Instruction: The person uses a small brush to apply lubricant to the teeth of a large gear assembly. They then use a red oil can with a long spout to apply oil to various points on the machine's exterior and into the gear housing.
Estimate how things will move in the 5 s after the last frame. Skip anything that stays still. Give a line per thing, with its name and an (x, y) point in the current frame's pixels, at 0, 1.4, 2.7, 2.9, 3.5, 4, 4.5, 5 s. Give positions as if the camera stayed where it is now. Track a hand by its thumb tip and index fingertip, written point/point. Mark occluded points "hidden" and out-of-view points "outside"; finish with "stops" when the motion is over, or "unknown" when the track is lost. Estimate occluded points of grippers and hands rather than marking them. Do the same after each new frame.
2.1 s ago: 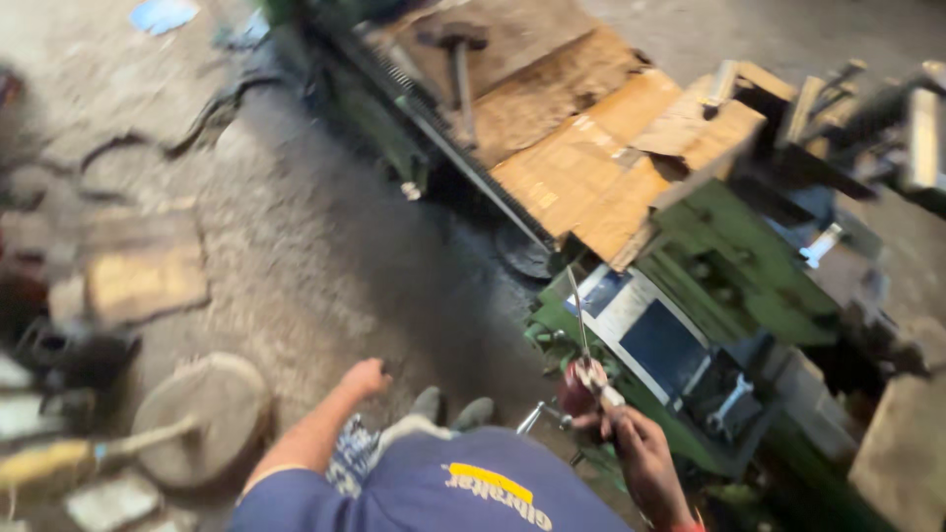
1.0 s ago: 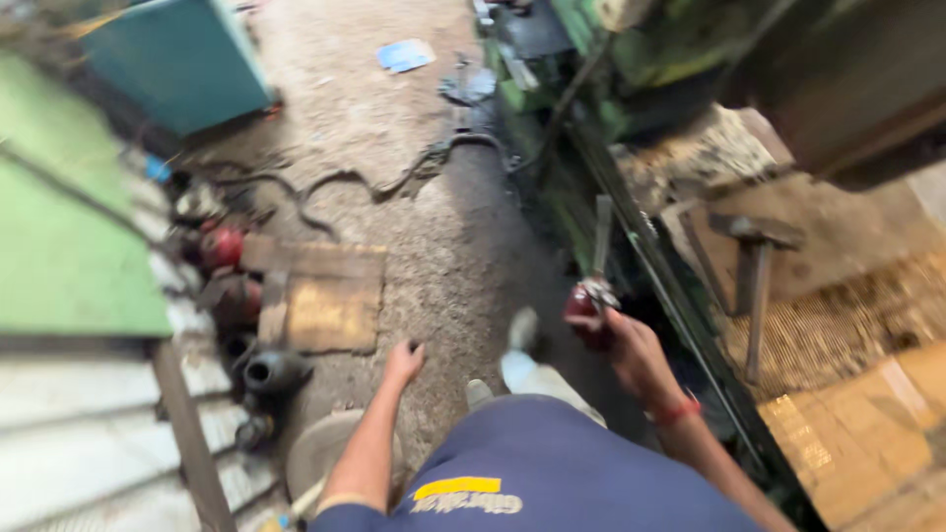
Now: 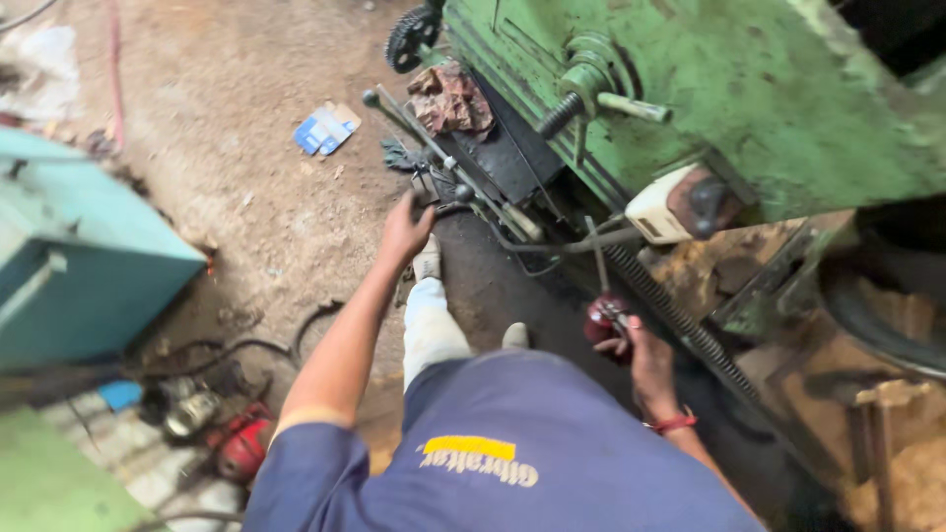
red oil can with long spout: (608, 321) (588, 376) (571, 262) (575, 233) (588, 243) (591, 246) (593, 242) (581, 237)
dirty reddish-brown rag: (449, 100) (452, 158) (434, 137) (437, 146) stops
left hand: (439, 203)/(427, 189) (443, 158)/(448, 146) (477, 168)/(483, 153) (541, 176)/(539, 178) (595, 170)/(588, 184) (593, 174)/(588, 187) (587, 169)/(578, 186) (586, 201)/(594, 201)
right hand: (635, 318)/(620, 349) (603, 381)/(583, 406) (597, 292)/(573, 322) (598, 256)/(570, 287) (599, 268)/(575, 297) (612, 274)/(585, 305) (609, 268)/(581, 298) (609, 258)/(581, 290)

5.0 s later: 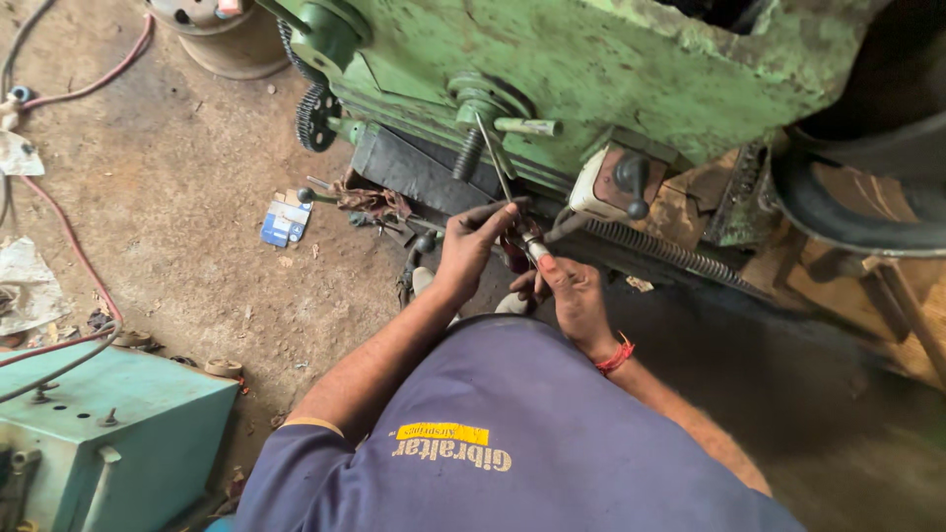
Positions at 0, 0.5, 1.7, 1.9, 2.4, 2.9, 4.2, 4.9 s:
red oil can with long spout: (520, 245) (509, 245) (528, 235) (526, 228) (513, 248) (498, 241) stops
left hand: (510, 211)/(520, 204) (498, 210)/(518, 202) (513, 198)/(530, 198) (512, 195)/(528, 198) (494, 202)/(499, 192) (514, 156)/(507, 165) (517, 159)/(513, 172) (518, 159)/(515, 170)
right hand: (549, 258)/(541, 293) (546, 256)/(531, 293) (553, 245)/(547, 279) (553, 245)/(549, 275) (547, 256)/(540, 290) (529, 239)/(516, 273) stops

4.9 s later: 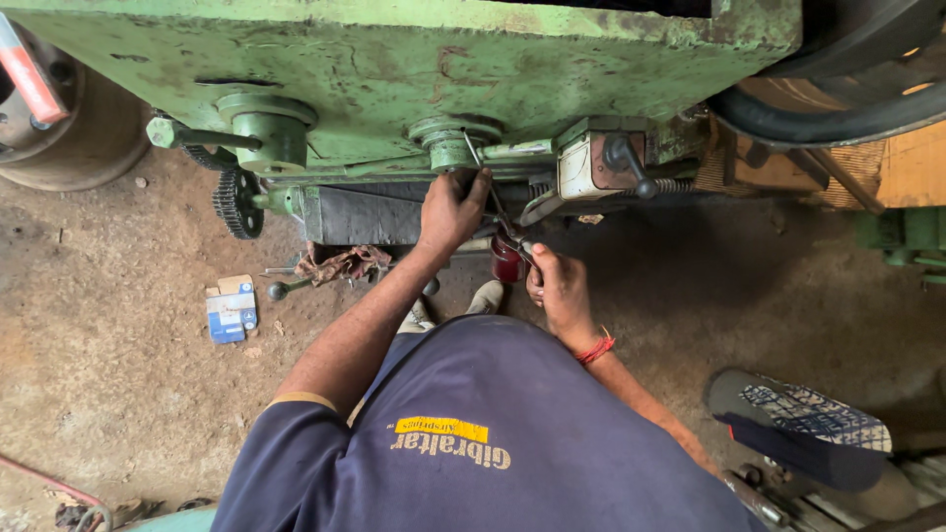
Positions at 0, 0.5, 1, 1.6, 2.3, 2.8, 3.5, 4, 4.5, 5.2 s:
red oil can with long spout: (508, 259) (508, 259) (511, 254) (525, 274) (521, 271) (519, 273) (524, 280) stops
left hand: (486, 171)/(482, 180) (487, 172)/(483, 182) (481, 180)/(481, 191) (429, 244)/(440, 248) (451, 255)/(458, 260) (452, 258)/(457, 262) stops
right hand: (540, 248)/(541, 283) (541, 251)/(541, 283) (553, 255)/(548, 291) (555, 279)/(558, 312) (551, 266)/(552, 300) (554, 268)/(555, 300) (558, 272)/(561, 306) stops

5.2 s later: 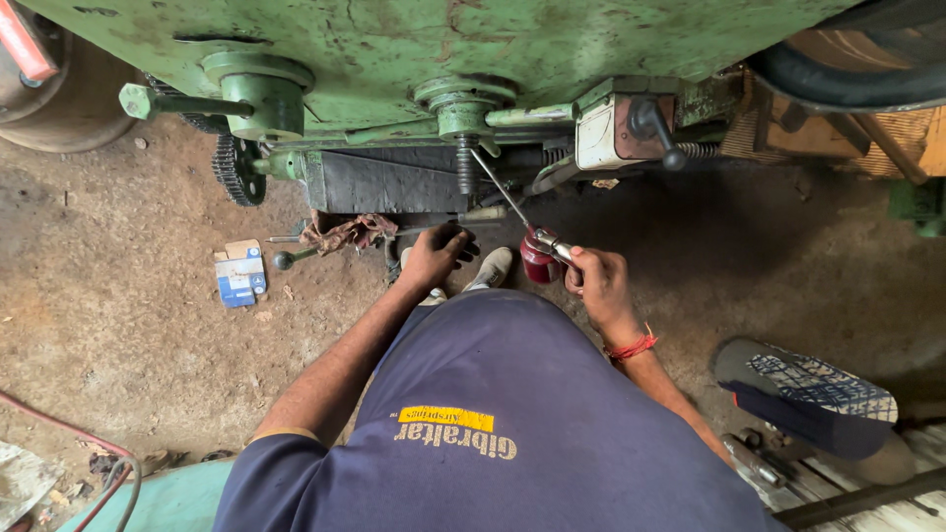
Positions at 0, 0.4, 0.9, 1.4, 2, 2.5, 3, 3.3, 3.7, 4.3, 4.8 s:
red oil can with long spout: (541, 256) (543, 257) (581, 248) (692, 194) (699, 146) (711, 139) (709, 146) (704, 147) (729, 149) (741, 155) (705, 169)
green hub with turning handles: (464, 117) (464, 117) (464, 117) (440, 116) (435, 114) (451, 123) (446, 120) (446, 123) (449, 119) (459, 127) (456, 127)
left hand: (465, 234)/(472, 238) (463, 237)/(469, 239) (503, 214)/(509, 211) (519, 157)/(497, 154) (464, 107)/(497, 109) (526, 103)/(492, 96) (493, 147)/(488, 135) (530, 96)/(541, 88) (408, 137)/(386, 128) (474, 126)/(452, 113) (542, 133)/(537, 122)
right hand: (579, 248)/(582, 285) (581, 252)/(585, 288) (641, 268)/(620, 293) (803, 223)/(764, 255) (817, 152)/(776, 181) (839, 141)/(795, 172) (841, 148)/(792, 177) (843, 143)/(798, 181) (880, 144)/(828, 185) (886, 156)/(838, 200) (843, 163)/(806, 199)

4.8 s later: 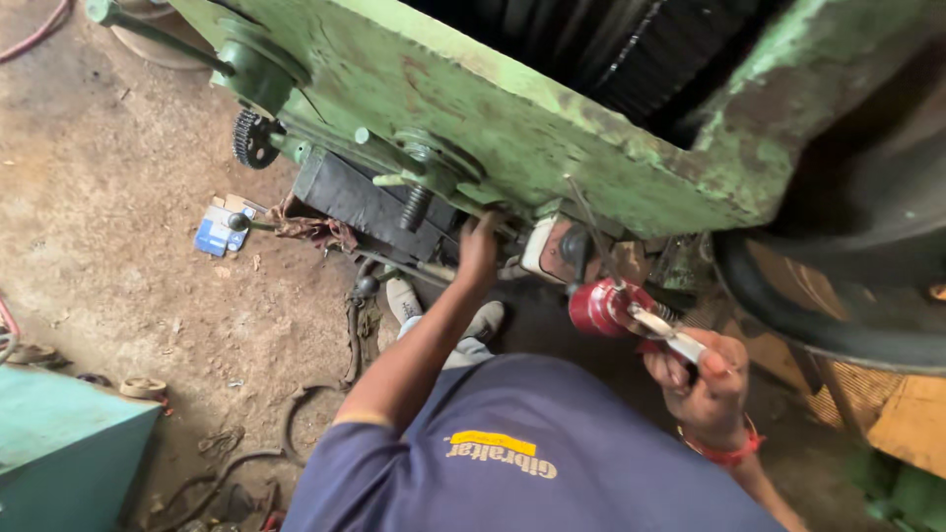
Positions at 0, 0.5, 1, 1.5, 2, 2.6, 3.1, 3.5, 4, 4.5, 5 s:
red oil can with long spout: (608, 307) (607, 320) (508, 300) (494, 302) (493, 306) (498, 278) (503, 276) (498, 277) (502, 288) (557, 300) (565, 312)
left hand: (509, 217)/(512, 207) (397, 172)/(357, 159) (451, 289)/(455, 289) (443, 279)/(446, 282) (435, 297)/(437, 297) (435, 302)/(436, 301) (433, 302)/(433, 300) (435, 302)/(436, 300) (480, 273)/(478, 259) (469, 199)/(462, 187) (400, 228)/(448, 226)
right hand: (718, 358)/(685, 381) (717, 367)/(676, 386) (531, 301)/(540, 340) (518, 306)/(518, 339) (518, 307)/(520, 345) (526, 279)/(526, 319) (529, 277)/(529, 316) (528, 278)/(527, 315) (548, 310)/(537, 339) (628, 349)/(608, 370) (652, 364)/(624, 384)

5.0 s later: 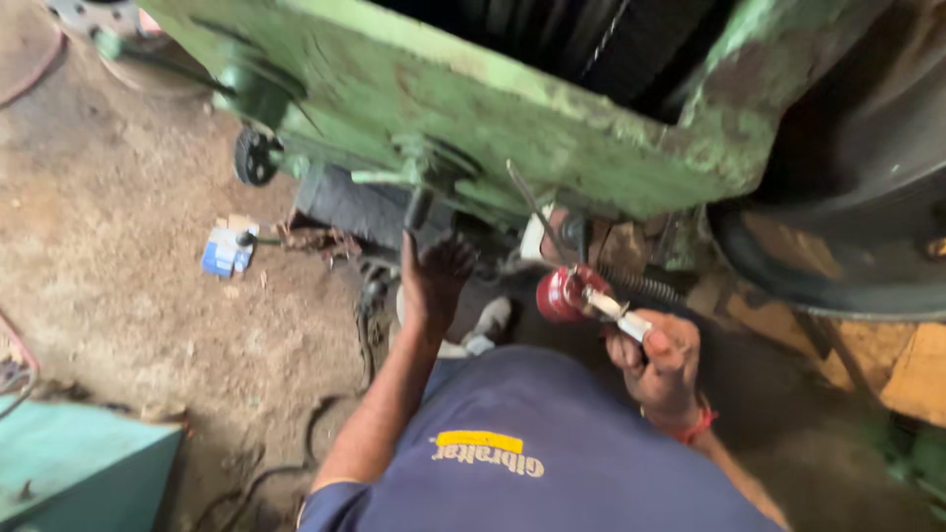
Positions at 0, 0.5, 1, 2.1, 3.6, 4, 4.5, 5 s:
red oil can with long spout: (571, 294) (585, 278) (553, 287) (497, 291) (557, 299) (575, 309) (564, 301) (564, 300)
left hand: (402, 229)/(449, 223) (479, 191)/(450, 184) (477, 227)/(465, 226) (444, 273)/(449, 277) (542, 201)/(545, 201) (365, 164)/(365, 159) (445, 229)/(471, 230) (480, 197)/(458, 173)
right hand: (659, 335)/(634, 358) (682, 311)/(651, 329) (642, 303)/(617, 327) (524, 296)/(531, 331) (647, 351)/(619, 352) (661, 351)/(634, 372) (651, 329)/(628, 356) (645, 326)/(627, 356)

